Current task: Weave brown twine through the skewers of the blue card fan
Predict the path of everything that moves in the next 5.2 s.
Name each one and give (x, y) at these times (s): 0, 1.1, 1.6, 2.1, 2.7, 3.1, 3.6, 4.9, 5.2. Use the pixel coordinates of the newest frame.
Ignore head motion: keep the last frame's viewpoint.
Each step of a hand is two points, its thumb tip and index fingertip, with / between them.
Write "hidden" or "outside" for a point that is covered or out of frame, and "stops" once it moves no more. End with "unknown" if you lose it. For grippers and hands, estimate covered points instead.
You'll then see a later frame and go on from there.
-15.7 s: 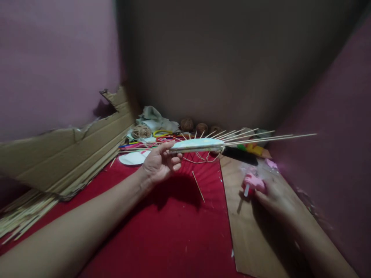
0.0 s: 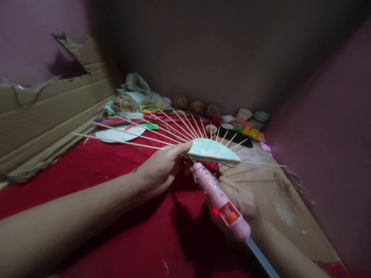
blue card fan with skewers: (212, 151) (210, 150) (209, 148) (210, 141) (212, 134) (212, 135) (245, 76) (217, 132) (217, 133)
pink hot glue gun: (223, 204) hidden (230, 199) (257, 203) (296, 208) (305, 217) stops
left hand: (196, 143)/(204, 147) (191, 142)/(200, 146) (188, 140)/(198, 145) (185, 135)/(194, 137) (182, 130)/(190, 132) (184, 129)/(193, 132) (190, 146)/(197, 121) (179, 117)/(182, 119) (177, 117)/(180, 121)

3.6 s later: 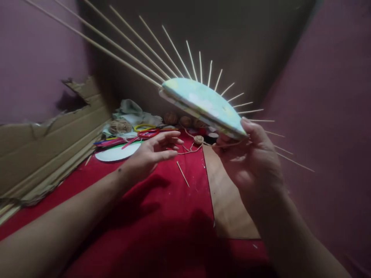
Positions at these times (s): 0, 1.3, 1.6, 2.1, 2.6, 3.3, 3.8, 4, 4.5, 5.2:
blue card fan with skewers: (203, 105) (197, 141) (198, 141) (194, 144) (198, 144) (197, 145) (198, 144) (198, 144) (195, 147) (195, 148)
short wooden skewer piece: (183, 174) (183, 174) (183, 174) (183, 174) (183, 174) (183, 174) (183, 174) (183, 174) (181, 169) (187, 182)
brown twine strand: (190, 150) (190, 150) (190, 150) (176, 153) (176, 152) (179, 153) (179, 153) (179, 153) hidden hidden
left hand: (178, 154)/(181, 135) (167, 134)/(170, 134) (166, 134)/(168, 136) (169, 138)/(169, 141) (159, 144)/(165, 137) (171, 144)/(174, 138) (172, 146)/(175, 143) (172, 146)/(175, 145) stops
right hand: (237, 120)/(237, 122) (219, 148)/(217, 148) (218, 148)/(218, 150) (214, 151)/(213, 152) (217, 149)/(216, 152) (217, 151)/(215, 152) (219, 148)/(216, 150) (220, 145)/(215, 150) (184, 176)/(184, 175) (202, 183)/(194, 182)

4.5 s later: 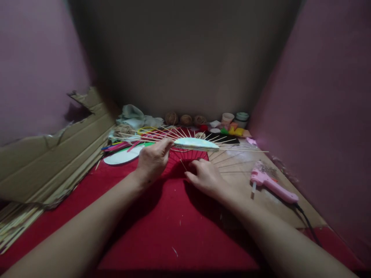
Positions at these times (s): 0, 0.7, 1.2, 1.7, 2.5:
short wooden skewer piece: (184, 166) (190, 178) (187, 173) (223, 166) (225, 152)
right hand: (188, 172)/(188, 172) (205, 178)/(197, 178) (200, 177)/(196, 179) (223, 166)/(218, 140) (232, 152)/(225, 149)

